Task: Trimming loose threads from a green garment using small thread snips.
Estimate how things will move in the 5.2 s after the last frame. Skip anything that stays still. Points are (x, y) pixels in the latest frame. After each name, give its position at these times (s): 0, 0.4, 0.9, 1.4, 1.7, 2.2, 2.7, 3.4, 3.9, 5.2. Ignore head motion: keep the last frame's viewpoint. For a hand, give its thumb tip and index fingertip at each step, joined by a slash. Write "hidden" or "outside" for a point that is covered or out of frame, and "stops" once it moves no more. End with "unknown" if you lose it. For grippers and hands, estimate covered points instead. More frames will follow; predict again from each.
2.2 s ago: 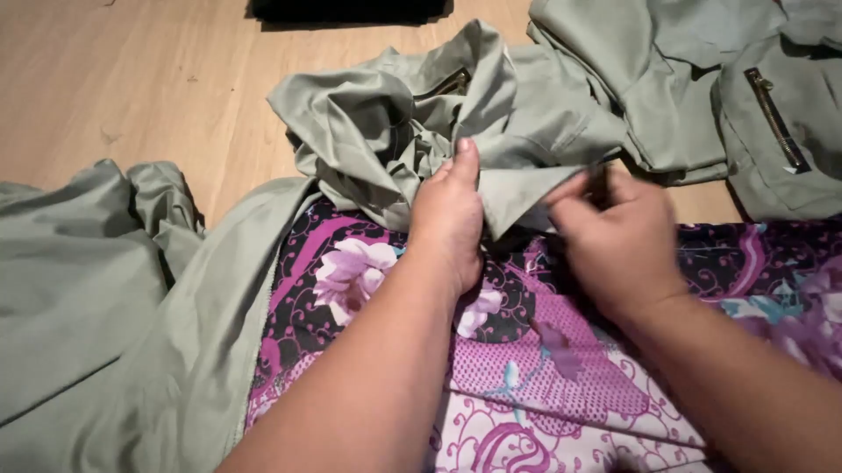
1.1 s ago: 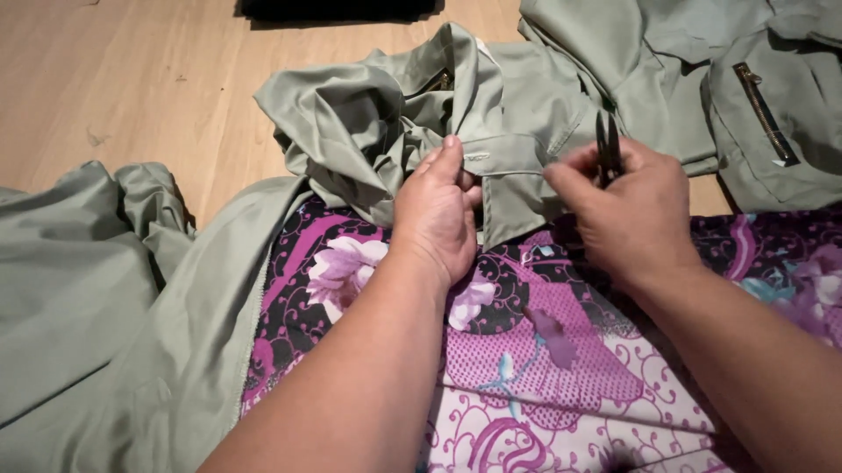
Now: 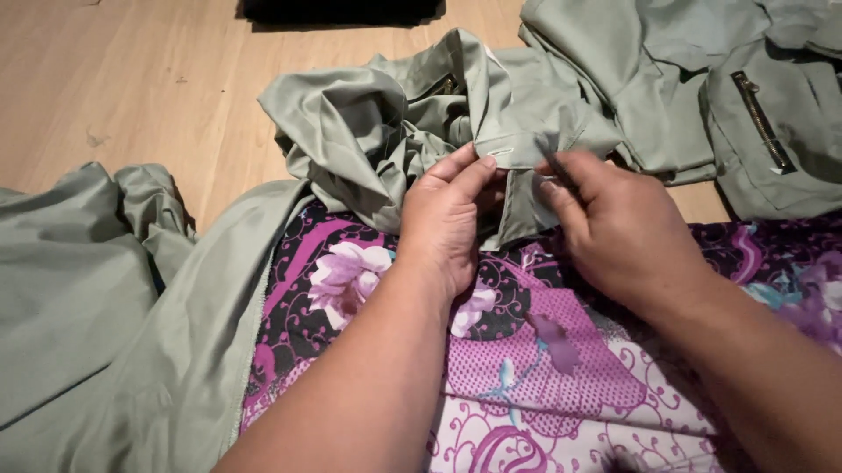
green garment with white tag: (434, 138) (433, 136) (433, 136) (435, 136) (430, 139) (430, 131) (437, 128) (484, 114) (468, 125) (458, 126)
black thread snips: (558, 168) (549, 188) (532, 171) (535, 174) (574, 134) (588, 123) (622, 113) (702, 119) (631, 141) (585, 146)
left hand: (495, 160)/(489, 141) (489, 153)/(473, 144) (491, 153)/(476, 144) (496, 158)/(481, 149) (540, 199)/(551, 176) (458, 110)/(474, 133) (457, 141)/(463, 141) (471, 167)/(471, 159) (493, 224)/(512, 224) (529, 190)/(515, 192)
right hand: (543, 189)/(538, 172) (526, 202)/(537, 152) (534, 183)/(538, 159) (538, 182)/(537, 173) (529, 141)/(561, 122) (559, 150)/(554, 143) (582, 142)/(582, 132) (673, 141)/(663, 125) (628, 170)/(610, 162) (543, 165)/(547, 169)

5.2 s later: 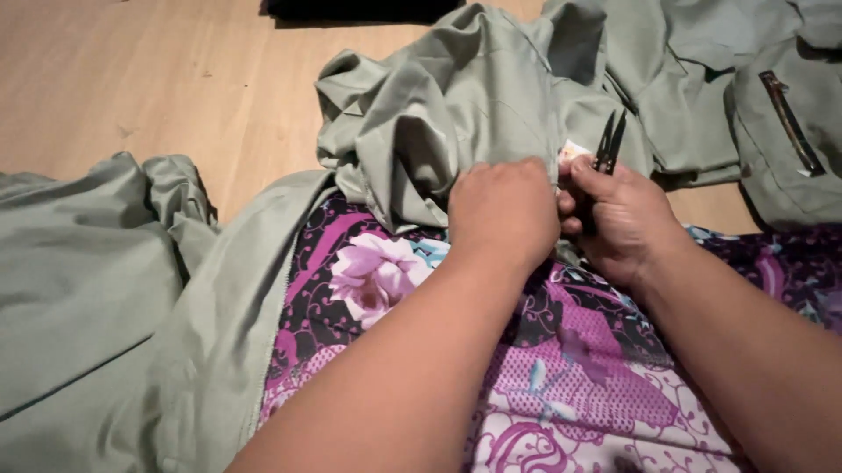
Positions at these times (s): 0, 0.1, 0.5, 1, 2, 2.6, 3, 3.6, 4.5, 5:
black thread snips: (609, 147) (615, 142) (639, 132) (584, 170) (534, 132) (608, 124) (597, 148) (587, 146) (585, 146) (573, 183)
left hand: (551, 190)/(535, 192) (551, 162)/(544, 166) (528, 165)/(526, 167) (526, 157)/(530, 164) (414, 138)/(400, 102) (453, 150)/(462, 151) (514, 181)/(492, 167) (467, 127)/(472, 134) (512, 161)/(513, 153) (502, 216)/(498, 221)
right hand: (565, 165)/(569, 169) (572, 157)/(571, 165) (596, 152)/(590, 151) (582, 182)/(586, 157) (499, 148)/(522, 160) (577, 132)/(583, 146) (570, 154)/(582, 170) (562, 162)/(573, 167) (536, 164)/(566, 153) (537, 204)/(552, 209)

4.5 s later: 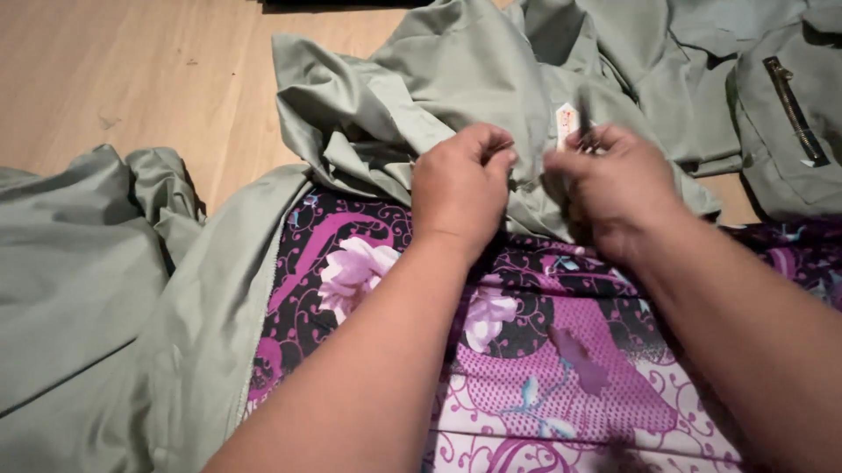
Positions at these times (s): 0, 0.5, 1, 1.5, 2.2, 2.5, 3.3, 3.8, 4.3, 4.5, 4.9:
black thread snips: (583, 139) (570, 177) (583, 111) (600, 140) (652, 137) (586, 158) (607, 211) (623, 197) (628, 190) (621, 201) (616, 187)
left hand: (508, 154)/(509, 145) (498, 212)/(493, 216) (506, 121)/(493, 139) (519, 156)/(520, 157) (523, 173)/(520, 172) (528, 178)/(519, 179) (542, 182)/(545, 192) (540, 196)/(547, 203) (541, 187)/(536, 190) stops
right hand: (533, 158)/(564, 146) (533, 200)/(548, 203) (548, 137)/(549, 124) (553, 151)/(562, 154) (596, 153)/(591, 145) (555, 173)/(556, 180) (603, 238)/(605, 206) (616, 222)/(631, 186) (630, 215)/(645, 177) (627, 226)/(638, 188) (614, 209)/(626, 180)

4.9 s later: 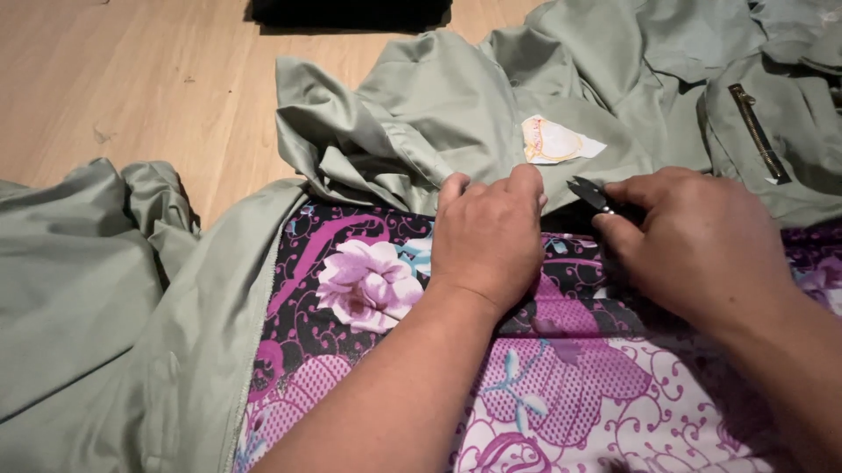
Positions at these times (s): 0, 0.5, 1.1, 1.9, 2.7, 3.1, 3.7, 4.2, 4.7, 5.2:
green garment with white tag: (479, 125) (481, 123) (480, 129) (477, 133) (478, 128) (476, 129) (474, 129) (477, 131) (492, 129) (499, 127)
black thread snips: (599, 198) (600, 181) (573, 210) (565, 228) (514, 217) (500, 209) (483, 187) (500, 192) (621, 177) (648, 176)
left hand: (531, 197)/(527, 204) (518, 201)/(524, 202) (447, 209)/(452, 190) (485, 213)/(482, 177) (404, 128)/(410, 142) (407, 127)/(411, 139) (410, 129)/(413, 137) (364, 162)/(399, 172) (413, 154)/(411, 153) (444, 165)/(454, 167)
right hand: (598, 219)/(608, 193) (602, 205)/(618, 177) (534, 226)/(555, 184) (559, 236)/(581, 220) (508, 242)/(516, 224) (490, 242)/(494, 208) (477, 202)/(483, 183) (506, 214)/(508, 183) (629, 205)/(638, 178) (654, 199)/(663, 170)

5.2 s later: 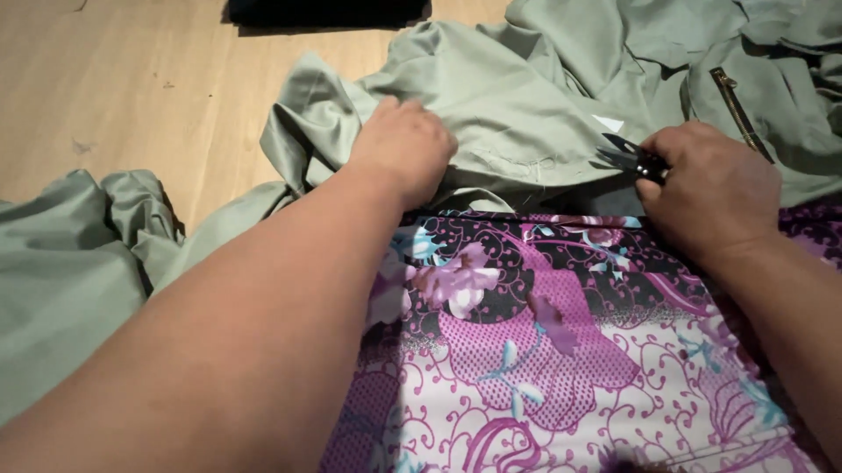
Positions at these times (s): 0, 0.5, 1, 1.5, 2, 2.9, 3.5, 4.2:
green garment with white tag: (480, 118) (464, 125) (475, 124) (476, 122) (471, 123) stops
black thread snips: (631, 160) (613, 173) (614, 193) (583, 194) (604, 185) (479, 203) (478, 201) (509, 192)
left hand: (427, 159)/(438, 161) (505, 215)/(466, 226) (533, 200)/(526, 186) (543, 198)/(538, 195) (511, 172)/(512, 185) (434, 145)/(424, 148) (418, 140)/(418, 142) (436, 173)/(427, 184)
right hand: (638, 182)/(646, 154) (623, 193)/(629, 173) (603, 217)/(626, 200) (574, 210)/(604, 207) (601, 194)/(619, 199) (478, 217)/(493, 205) (474, 213)/(486, 206) (522, 220)/(526, 203)

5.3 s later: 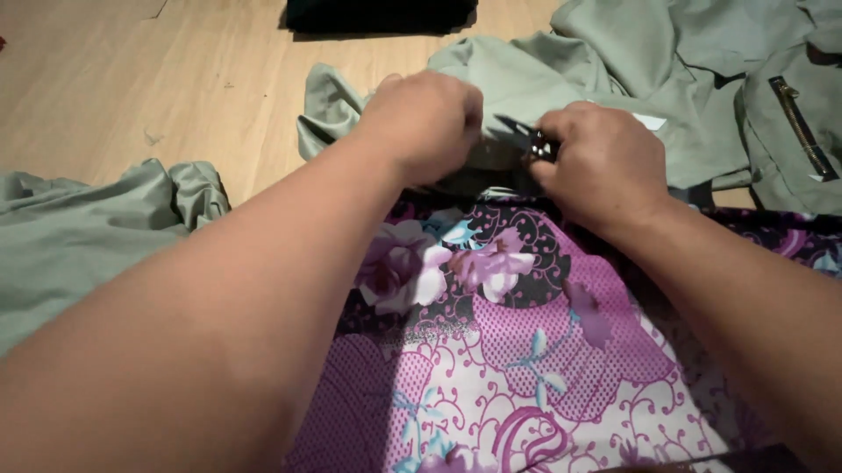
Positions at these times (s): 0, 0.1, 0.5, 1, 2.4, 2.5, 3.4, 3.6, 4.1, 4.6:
black thread snips: (529, 139) (537, 152) (651, 142) (649, 168) (633, 197) (629, 201) (618, 205) (621, 196) (570, 201) (520, 214)
left hand: (464, 125)/(470, 133) (431, 151)/(438, 158) (390, 134)/(386, 147) (512, 199)/(487, 195) (571, 216)/(551, 217) (584, 224)/(553, 223) (573, 183)/(555, 204) (573, 183)/(554, 203) (473, 141)/(478, 153) (477, 139)/(482, 154)
right hand: (539, 164)/(537, 139) (551, 175)/(561, 168) (656, 157)/(673, 158) (657, 196)/(666, 182) (635, 216)/(638, 183) (633, 222)/(633, 188) (627, 227)/(624, 198) (629, 215)/(633, 187) (570, 226)/(563, 206) (525, 231)/(528, 213)

